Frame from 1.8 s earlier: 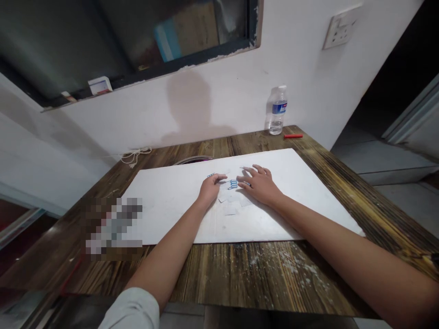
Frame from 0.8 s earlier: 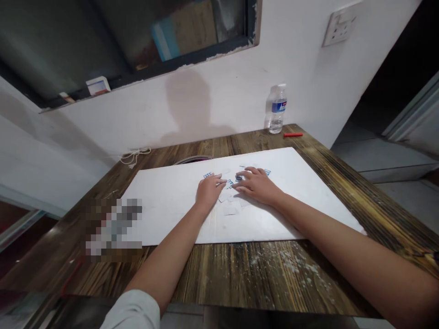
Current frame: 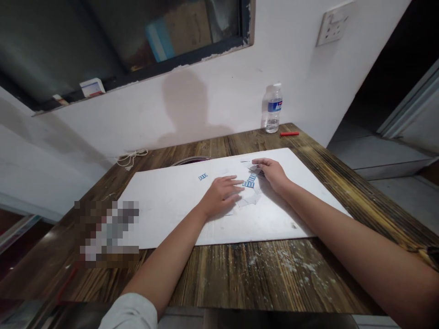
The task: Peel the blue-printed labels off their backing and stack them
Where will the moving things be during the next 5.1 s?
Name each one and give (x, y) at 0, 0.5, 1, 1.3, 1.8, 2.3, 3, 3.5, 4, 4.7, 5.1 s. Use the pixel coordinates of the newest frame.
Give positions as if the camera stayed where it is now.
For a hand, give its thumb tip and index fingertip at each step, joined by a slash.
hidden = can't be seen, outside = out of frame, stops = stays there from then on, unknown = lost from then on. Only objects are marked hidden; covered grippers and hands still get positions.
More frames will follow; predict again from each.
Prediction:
stack of blue-printed labels: hidden hidden hidden hidden hidden (226, 182) (233, 185) (234, 184) (225, 173) (226, 174) (233, 182)
blue-printed label: hidden hidden hidden hidden hidden hidden hidden hidden (251, 178) (251, 179) (236, 180)
left hand: (238, 196)/(245, 190) (246, 208)/(255, 197) (242, 199)/(248, 193) (239, 194)/(244, 187) (238, 194)/(243, 186) (232, 184)/(232, 181) (234, 189)/(235, 189) (233, 188)/(235, 189) (226, 179)/(226, 183) (225, 179)/(227, 184) (232, 185)/(233, 189)
right hand: (255, 164)/(250, 162) (261, 159)/(256, 160) (250, 189)/(246, 176) (249, 194)/(245, 185) (245, 180)/(243, 184) (243, 179)/(239, 180) (240, 180)/(236, 183) (239, 178)/(236, 179) (250, 176)/(252, 172) (249, 175)/(251, 174) (236, 176)/(241, 177)

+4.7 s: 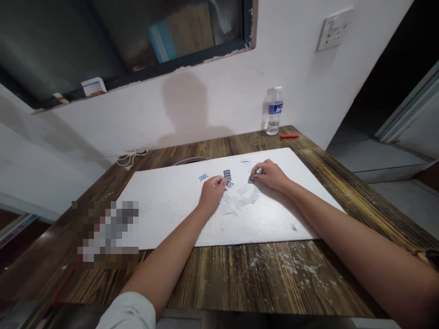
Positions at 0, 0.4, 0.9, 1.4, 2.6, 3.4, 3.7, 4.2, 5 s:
stack of blue-printed labels: (227, 175) (234, 183) (235, 183) (236, 183) (233, 178) (230, 176) (231, 177) stops
blue-printed label: (252, 180) (237, 181) (237, 181) hidden hidden hidden hidden hidden hidden
blue-printed label: hidden hidden hidden hidden (264, 174) (256, 173) (238, 179) hidden hidden
left hand: (226, 180)/(228, 185) (233, 186)/(234, 191) (233, 186)/(235, 191) (232, 186)/(234, 191) (230, 184)/(230, 189) (228, 181)/(227, 187) (230, 182)/(230, 188) stops
right hand: (250, 177)/(251, 176) (238, 177)/(242, 178) (238, 179)/(241, 179) (238, 181)/(240, 181) (267, 170)/(267, 166) (257, 173)/(261, 174) (240, 178)/(243, 180) (239, 179)/(242, 181) (236, 180)/(240, 182)

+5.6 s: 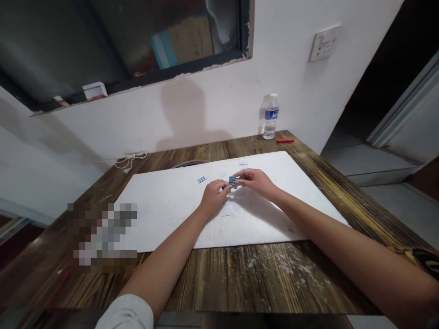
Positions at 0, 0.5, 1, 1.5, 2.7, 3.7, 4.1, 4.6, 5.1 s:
stack of blue-printed labels: (233, 181) (214, 170) (217, 171) (223, 175) (225, 176) (225, 176) (226, 176) (229, 177) (230, 179)
blue-printed label: hidden (227, 186) (231, 188) (233, 190) (239, 195) (242, 194) (238, 190) (235, 182) hidden
left hand: (232, 186)/(231, 191) (214, 175)/(215, 181) (217, 176)/(218, 182) (222, 179)/(223, 184) (223, 180)/(224, 185) (223, 180)/(224, 185) (224, 180)/(225, 185) (227, 182)/(227, 189) (229, 184)/(229, 189)
right hand: (234, 181)/(233, 177) (236, 191)/(226, 187) (237, 190)/(231, 190) (236, 192)/(226, 187) (244, 197)/(242, 198) (246, 198)/(240, 197) (240, 193)/(238, 191) (232, 181)/(235, 181) (233, 179)/(237, 182)

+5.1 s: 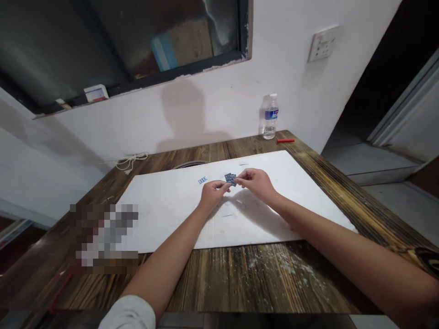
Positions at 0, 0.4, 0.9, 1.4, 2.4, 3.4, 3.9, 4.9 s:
stack of blue-printed labels: (230, 179) (232, 181) (231, 180) (199, 167) (190, 170) (192, 169) (194, 169) (228, 179)
blue-printed label: (202, 180) (202, 180) (202, 180) hidden hidden hidden hidden (231, 182)
left hand: (230, 184)/(230, 190) (231, 185)/(231, 191) (230, 185)/(230, 191) (199, 172)/(203, 176) (192, 174)/(196, 178) (195, 174)/(199, 178) (195, 173)/(200, 178) (227, 182)/(228, 188)
right hand: (234, 179)/(238, 182) (234, 181)/(238, 184) (234, 180)/(237, 182) (231, 186)/(229, 184) (201, 184)/(200, 183) (203, 188)/(201, 187) (203, 188)/(201, 185) (231, 178)/(235, 180)

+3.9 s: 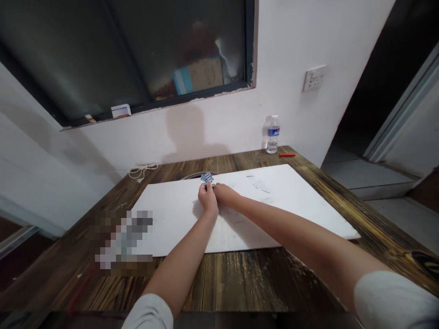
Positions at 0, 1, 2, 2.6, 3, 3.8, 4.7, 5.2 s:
stack of blue-printed labels: (207, 177) (239, 187) (242, 189) (242, 188) (236, 184) (236, 184) (240, 185) (241, 186)
blue-printed label: hidden hidden hidden hidden (260, 203) (243, 188) (244, 188) hidden
left hand: (208, 181)/(212, 185) (238, 190)/(238, 196) (241, 193)/(241, 197) (241, 192)/(241, 195) (235, 188)/(235, 192) (235, 187)/(235, 192) (239, 189)/(239, 194) (239, 190)/(239, 195)
right hand: (214, 195)/(211, 193) (243, 185)/(245, 188) (246, 188)/(247, 190) (246, 187)/(244, 188) (263, 211)/(256, 203) (246, 192)/(245, 192) (245, 188)/(247, 191) (245, 189)/(247, 191)

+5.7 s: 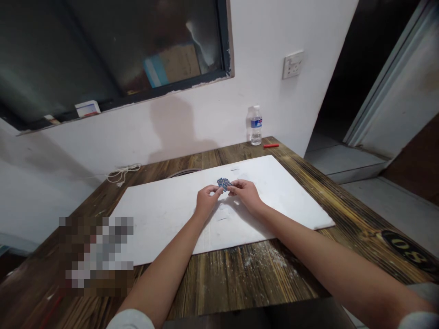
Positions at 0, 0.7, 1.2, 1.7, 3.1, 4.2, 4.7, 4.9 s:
blue-printed label: hidden hidden (235, 209) (234, 207) (227, 183) (227, 186) hidden hidden
right hand: (226, 187)/(229, 188) (229, 185)/(228, 185) (235, 213)/(234, 206) (236, 212)/(235, 208) (235, 186)/(224, 183) (229, 186)/(232, 189) stops

